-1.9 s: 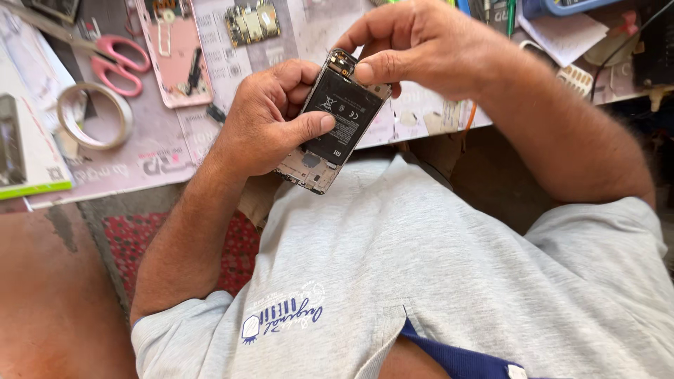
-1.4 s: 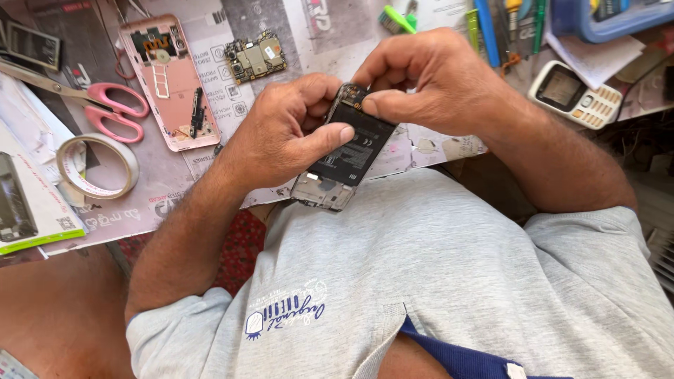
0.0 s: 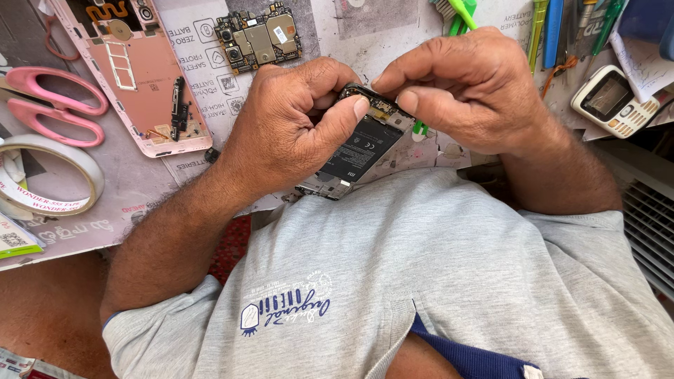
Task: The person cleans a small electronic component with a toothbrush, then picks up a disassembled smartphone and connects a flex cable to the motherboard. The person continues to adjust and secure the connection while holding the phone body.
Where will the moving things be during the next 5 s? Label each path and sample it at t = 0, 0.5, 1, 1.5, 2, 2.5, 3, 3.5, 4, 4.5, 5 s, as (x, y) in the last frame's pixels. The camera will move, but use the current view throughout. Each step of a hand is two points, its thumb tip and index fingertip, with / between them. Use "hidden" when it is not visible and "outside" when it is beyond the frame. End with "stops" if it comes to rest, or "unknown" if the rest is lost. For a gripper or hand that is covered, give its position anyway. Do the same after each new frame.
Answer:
disassembled smartphone body with black battery: (356, 142) (350, 145) (347, 146) (342, 155) (339, 157) (335, 157) (336, 153) stops
left hand: (359, 105)/(358, 105) (363, 109)/(358, 108) (341, 100)/(363, 110) (329, 107)/(358, 111) (318, 102)/(356, 110) (338, 104)/(354, 107) (343, 101)/(355, 103) (346, 103)/(349, 104) (346, 106)/(347, 103) (349, 107)/(347, 105) (332, 113)/(349, 105)
right hand: (401, 96)/(390, 83) (389, 109)/(389, 90) (380, 112)/(386, 90) (387, 118)/(388, 88) (390, 105)/(392, 81) (383, 117)/(389, 87) (380, 124)/(387, 93) stops

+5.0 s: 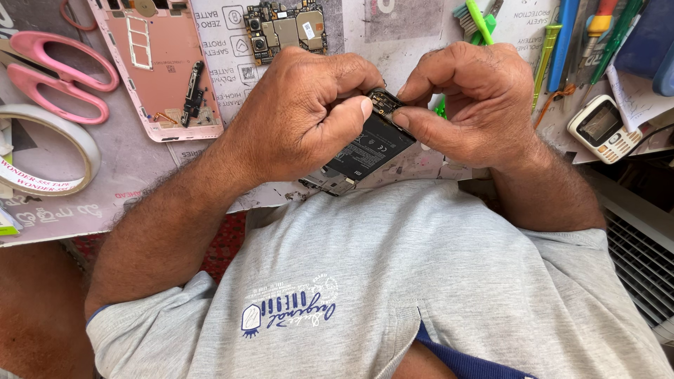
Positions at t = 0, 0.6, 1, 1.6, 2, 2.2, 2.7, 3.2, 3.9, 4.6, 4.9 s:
right hand: (399, 118)/(412, 93) (397, 116)/(403, 90) (382, 102)/(396, 84) (378, 102)/(397, 87) (382, 106)/(398, 86) (396, 117)/(397, 88) (420, 115)/(399, 76) (398, 114)/(398, 91) (386, 114)/(392, 91) (392, 112)/(395, 88) (392, 113)/(395, 90)

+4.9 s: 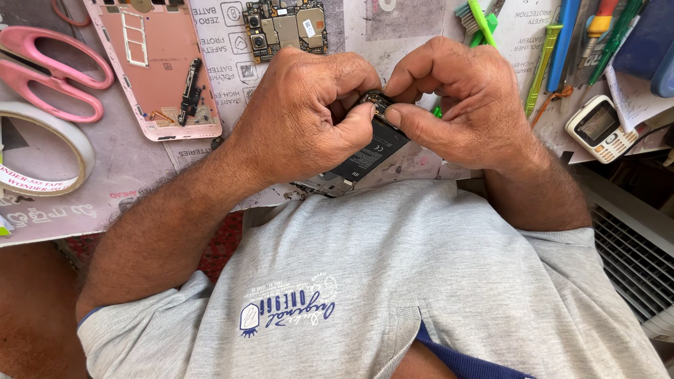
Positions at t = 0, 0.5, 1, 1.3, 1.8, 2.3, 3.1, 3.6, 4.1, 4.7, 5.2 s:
disassembled smartphone body with black battery: (356, 145) (358, 147) (350, 149) (351, 148) (355, 147) (342, 137) (333, 151) (344, 206) (362, 201) (328, 243) (351, 209)
left hand: (366, 106)/(372, 101) (355, 107)/(372, 104) (367, 102)/(370, 99) (365, 103)/(364, 104) (366, 106)/(367, 102) (358, 89)/(360, 90) (353, 96)/(350, 98) (361, 156)/(371, 155) (241, 118)/(223, 137) (332, 194)/(319, 156) (341, 160)/(329, 147)
right hand: (393, 111)/(397, 88) (390, 112)/(399, 90) (380, 104)/(396, 88) (391, 104)/(393, 86) (395, 91)/(395, 67) (389, 103)/(394, 68) (378, 115)/(386, 69) (368, 174)/(364, 142) (428, 151)/(427, 131) (392, 205)/(397, 180) (403, 143)/(412, 137)

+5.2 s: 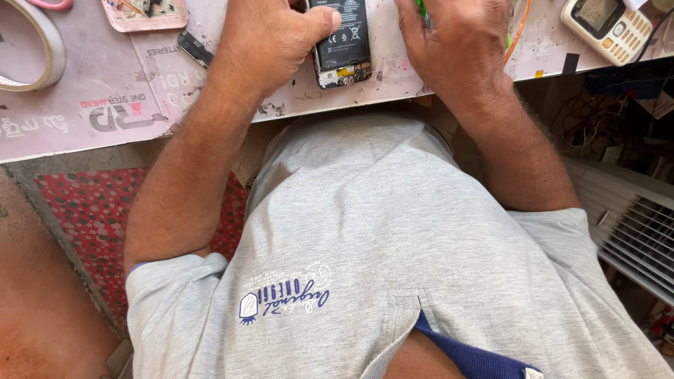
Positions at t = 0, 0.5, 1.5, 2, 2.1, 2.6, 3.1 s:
disassembled smartphone body with black battery: (340, 28) (328, 26) outside stops
small black speaker module: (200, 53) (200, 53) (196, 52) (204, 46) (217, 34) outside (363, 17)
left hand: (332, 15)/(320, 5) (316, 12)/(290, 9) (185, 50)/(180, 45) (210, 34)/(211, 34) (237, 35)/(236, 25) (334, 36)/outside (346, 44)/(335, 30)
right hand: (402, 2)/outside (363, 6)/outside (231, 59)/(240, 40) (248, 52)/(249, 39) (260, 44)/(260, 32) outside (377, 17)/(388, 9)

